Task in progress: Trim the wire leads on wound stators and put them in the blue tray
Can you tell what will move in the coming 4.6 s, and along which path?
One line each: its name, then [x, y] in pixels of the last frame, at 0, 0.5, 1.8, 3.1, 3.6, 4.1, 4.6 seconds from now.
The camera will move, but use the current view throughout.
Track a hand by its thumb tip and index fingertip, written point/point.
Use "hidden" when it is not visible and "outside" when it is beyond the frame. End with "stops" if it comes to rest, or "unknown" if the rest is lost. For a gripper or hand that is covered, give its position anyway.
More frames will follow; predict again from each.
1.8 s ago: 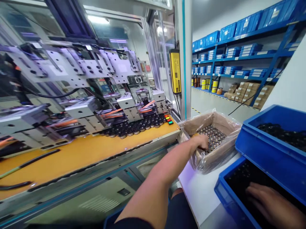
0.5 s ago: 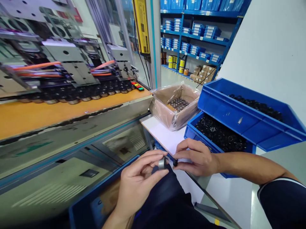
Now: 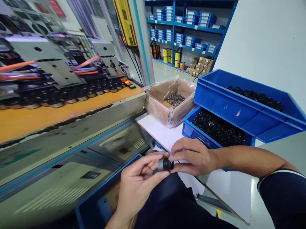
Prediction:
silver metal stator core: [161, 164] [165, 166] [168, 168] [130, 176] [127, 172] [144, 174] [163, 165]
black plastic stator end cap: [168, 164] [171, 166] [172, 169] [135, 172] [130, 169] [141, 176] hidden
left hand: [168, 171]/[162, 158] [173, 172]/[167, 157] [175, 179]/[170, 160] [138, 177]/[127, 176] [140, 183]/[139, 162] [150, 196]/[156, 163] [170, 170]/[164, 158]

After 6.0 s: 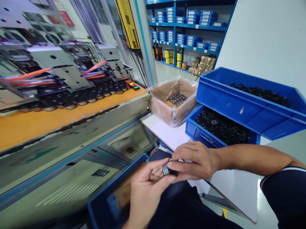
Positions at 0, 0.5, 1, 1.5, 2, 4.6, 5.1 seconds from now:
silver metal stator core: [166, 169] [171, 169] [170, 163] [171, 164] [146, 143] [50, 110] [50, 110]
black plastic stator end cap: [171, 169] [172, 166] [170, 159] [171, 160] hidden hidden hidden
left hand: [176, 175]/[169, 161] [169, 170]/[170, 163] [168, 167]/[168, 152] [164, 166]/[167, 158] [139, 145]/[138, 139] unknown
right hand: [174, 180]/[170, 166] [179, 170]/[173, 165] [174, 167]/[171, 159] [176, 167]/[173, 158] [174, 168]/[170, 149] unknown

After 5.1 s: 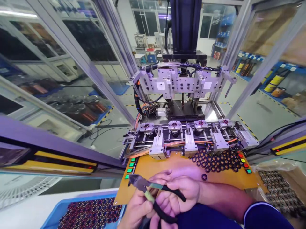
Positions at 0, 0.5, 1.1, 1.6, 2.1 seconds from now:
black-handled wire cutters: [153, 193] [137, 124] [139, 117] [138, 117] [143, 110]
right hand: [160, 177]/[154, 207] [159, 138]/[159, 140] [140, 123]/[144, 125] [140, 123]/[143, 122] [145, 116]/[149, 117]

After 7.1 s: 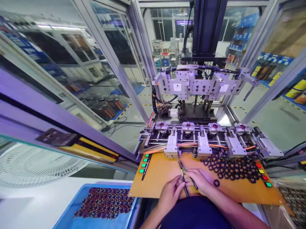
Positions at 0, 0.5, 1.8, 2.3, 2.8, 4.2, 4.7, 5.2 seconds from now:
copper-wound stator: [163, 126] [163, 126] hidden [142, 160] [123, 191] [164, 171] [163, 172] [170, 179]
copper-wound stator: [188, 126] [188, 126] hidden hidden [175, 171] hidden [173, 168] hidden
left hand: [183, 183]/[184, 177] [163, 166]/[163, 169] [164, 124]/[164, 120] [153, 161]/[151, 160] [135, 189]/[112, 198] [168, 176]/[164, 165] [168, 175]/[163, 166] [168, 162]/[167, 154]
right hand: [181, 169]/[179, 180] [201, 177]/[201, 178] unknown

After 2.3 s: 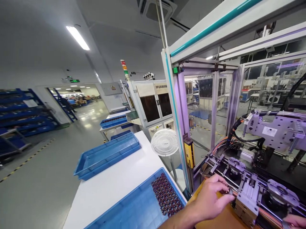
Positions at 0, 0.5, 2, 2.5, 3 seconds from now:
copper-wound stator: [226, 190] [222, 207] [225, 224] [225, 224] outside
left hand: [236, 201]/[232, 198] [224, 215]/[215, 204] outside/[226, 216] outside/[226, 216] [251, 219]/[252, 206]

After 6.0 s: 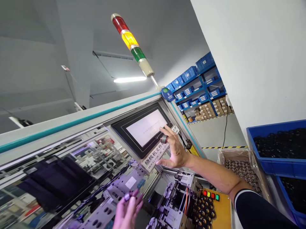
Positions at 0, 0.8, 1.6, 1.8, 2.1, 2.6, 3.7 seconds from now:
copper-wound stator: [127, 197] [121, 173] outside outside hidden hidden hidden
copper-wound stator: [164, 139] [161, 133] outside outside outside outside hidden
left hand: [123, 194]/[127, 188] [109, 171]/[126, 165] unknown
right hand: [153, 166]/[159, 139] [152, 160]/[157, 133] outside outside outside outside outside

